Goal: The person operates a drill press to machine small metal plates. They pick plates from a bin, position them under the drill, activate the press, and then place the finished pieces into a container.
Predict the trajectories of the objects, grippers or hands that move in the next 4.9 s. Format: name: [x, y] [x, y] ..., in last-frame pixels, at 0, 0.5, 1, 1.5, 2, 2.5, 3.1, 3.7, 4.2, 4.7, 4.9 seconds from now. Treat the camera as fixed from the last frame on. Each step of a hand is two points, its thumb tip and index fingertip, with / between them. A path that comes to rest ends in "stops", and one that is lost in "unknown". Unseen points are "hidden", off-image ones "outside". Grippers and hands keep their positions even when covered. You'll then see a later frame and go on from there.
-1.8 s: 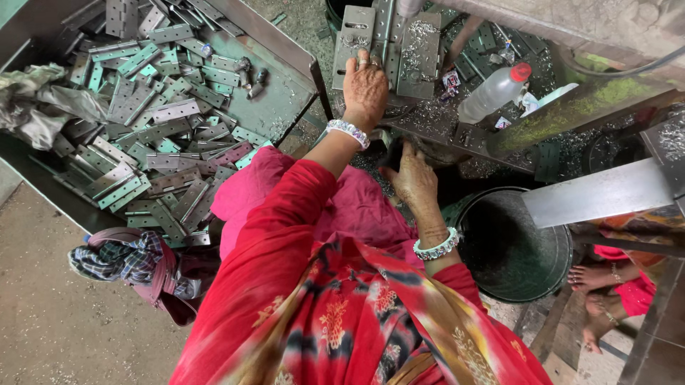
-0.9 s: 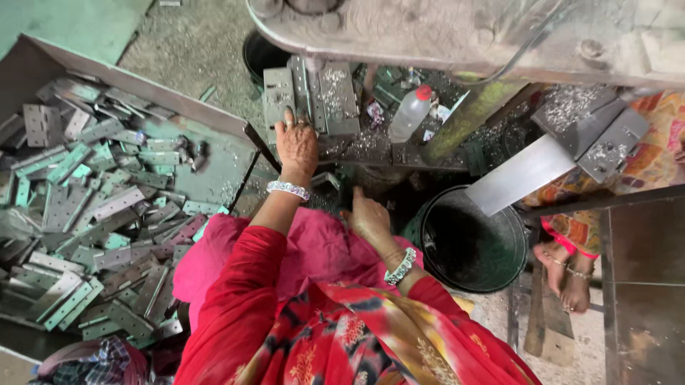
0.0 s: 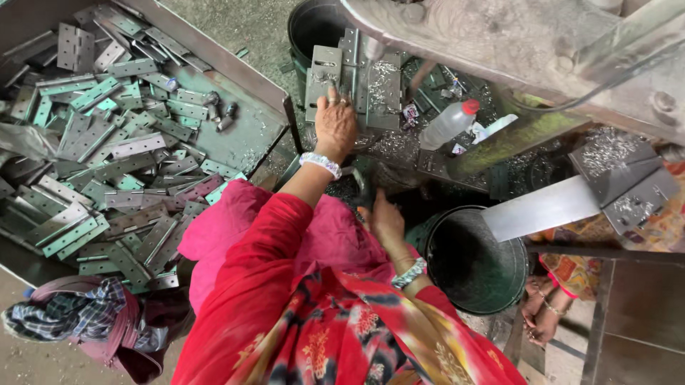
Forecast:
steel butt hinge: [353, 77] [358, 87] [356, 90] [356, 74] [341, 106] [337, 109] [313, 109] [323, 105] [306, 96] hidden hidden
bent metal press lever with black grip: [360, 183] [364, 181] [364, 182] [369, 172] [363, 158] [348, 161] [349, 166] [354, 168] [357, 169] [546, 196] [562, 201]
left hand: [352, 121]/[348, 106] [355, 119]/[351, 96] [353, 118]/[349, 98] [361, 102]/[355, 89] [333, 136]/[333, 115] [334, 104]/[322, 96] [321, 108]/[321, 100] [334, 110]/[325, 107] [316, 99]/[309, 101] outside [427, 42]/[426, 30]
right hand: [360, 209]/[382, 188] [365, 206]/[384, 185] [362, 212]/[381, 195] [368, 202]/[386, 184] [352, 189]/[375, 166] [348, 186]/[359, 171] [354, 192]/[362, 179] [359, 201]/[371, 175] [360, 199]/[376, 174] [524, 217]/[557, 215] [537, 222]/[571, 222]

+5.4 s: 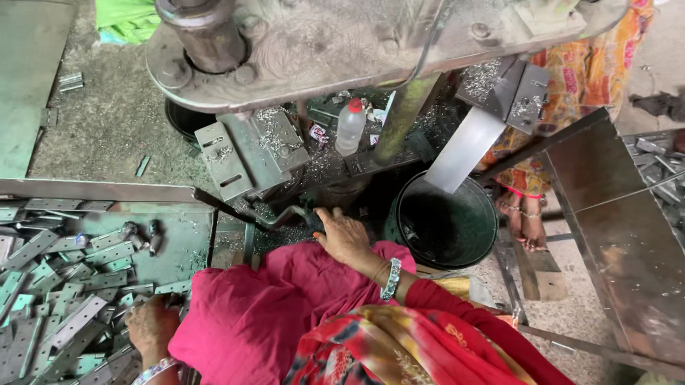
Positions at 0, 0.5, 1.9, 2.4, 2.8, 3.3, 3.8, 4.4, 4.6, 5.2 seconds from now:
steel butt hinge: hidden [279, 214] [295, 233] [294, 234] [293, 232] [294, 227] [345, 164] [355, 105] [318, 159] [291, 219]
left hand: [179, 297]/[166, 297] [282, 224]/[275, 211] [292, 229]/[284, 216] [292, 232]/[291, 220] [289, 224]/[282, 217] [290, 219]/[278, 219] [275, 207]/[281, 215] [271, 213]/[273, 224] [280, 214]/[284, 211] [293, 220]/[298, 219]
right hand: [316, 235]/[320, 207] [300, 235]/[300, 215] [300, 240]/[290, 226] [302, 238]/[289, 233] [298, 242]/[292, 222] [300, 253]/[306, 227] [344, 194]/[338, 169] [349, 137]/[342, 122] [321, 190]/[312, 174] [306, 237]/[295, 229]

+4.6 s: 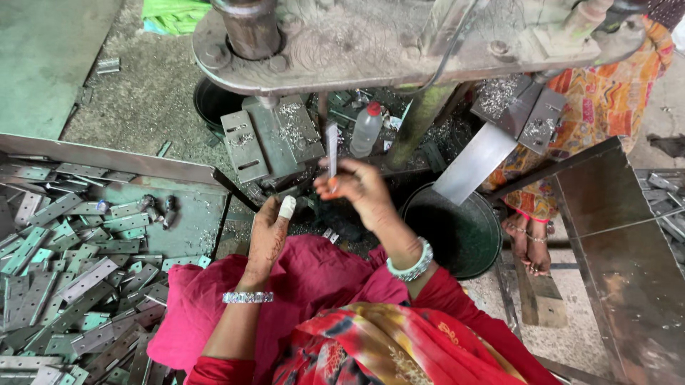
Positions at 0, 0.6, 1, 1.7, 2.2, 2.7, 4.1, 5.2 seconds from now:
steel butt hinge: [332, 152] [299, 209] [301, 209] [304, 213] [311, 214] [320, 203] [281, 201] [281, 201]
left hand: [289, 203]/[293, 201] [302, 209]/[306, 209] [297, 208]/[301, 204] [300, 215]/[297, 208] [299, 213]/[298, 207] [322, 228]/[315, 194] [271, 205]/[277, 202] [269, 206]/[278, 209]
right hand: [332, 181]/[324, 166] [311, 228]/[301, 220] [317, 222]/[309, 218] [312, 218]/[317, 230] [324, 213]/[315, 219] [330, 201]/[325, 212] [312, 209]/[320, 189] [311, 209]/[321, 190]

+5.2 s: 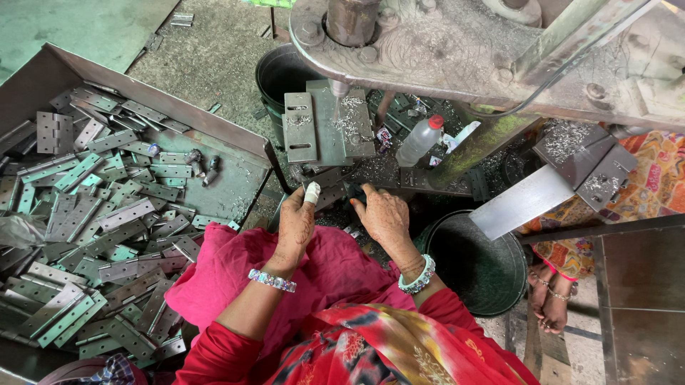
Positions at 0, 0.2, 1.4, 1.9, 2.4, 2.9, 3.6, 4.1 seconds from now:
steel butt hinge: [326, 187] [327, 188] [323, 156] [320, 141] [324, 142] [320, 136] [319, 130] [320, 138]
bent metal press lever with black grip: [351, 190] [351, 191] [346, 206] [348, 214] [349, 211] [344, 207] [343, 208] [344, 213]
left hand: [315, 188]/[321, 194] [320, 187]/[322, 185] [335, 170]/[320, 155] [328, 161]/[318, 148] [328, 162]/[319, 147] [325, 161]/[318, 145] stops
right hand: [353, 202]/[365, 186] [353, 203]/[366, 187] [352, 226]/[360, 201] [352, 240]/[367, 214] [351, 237]/[365, 214] stops

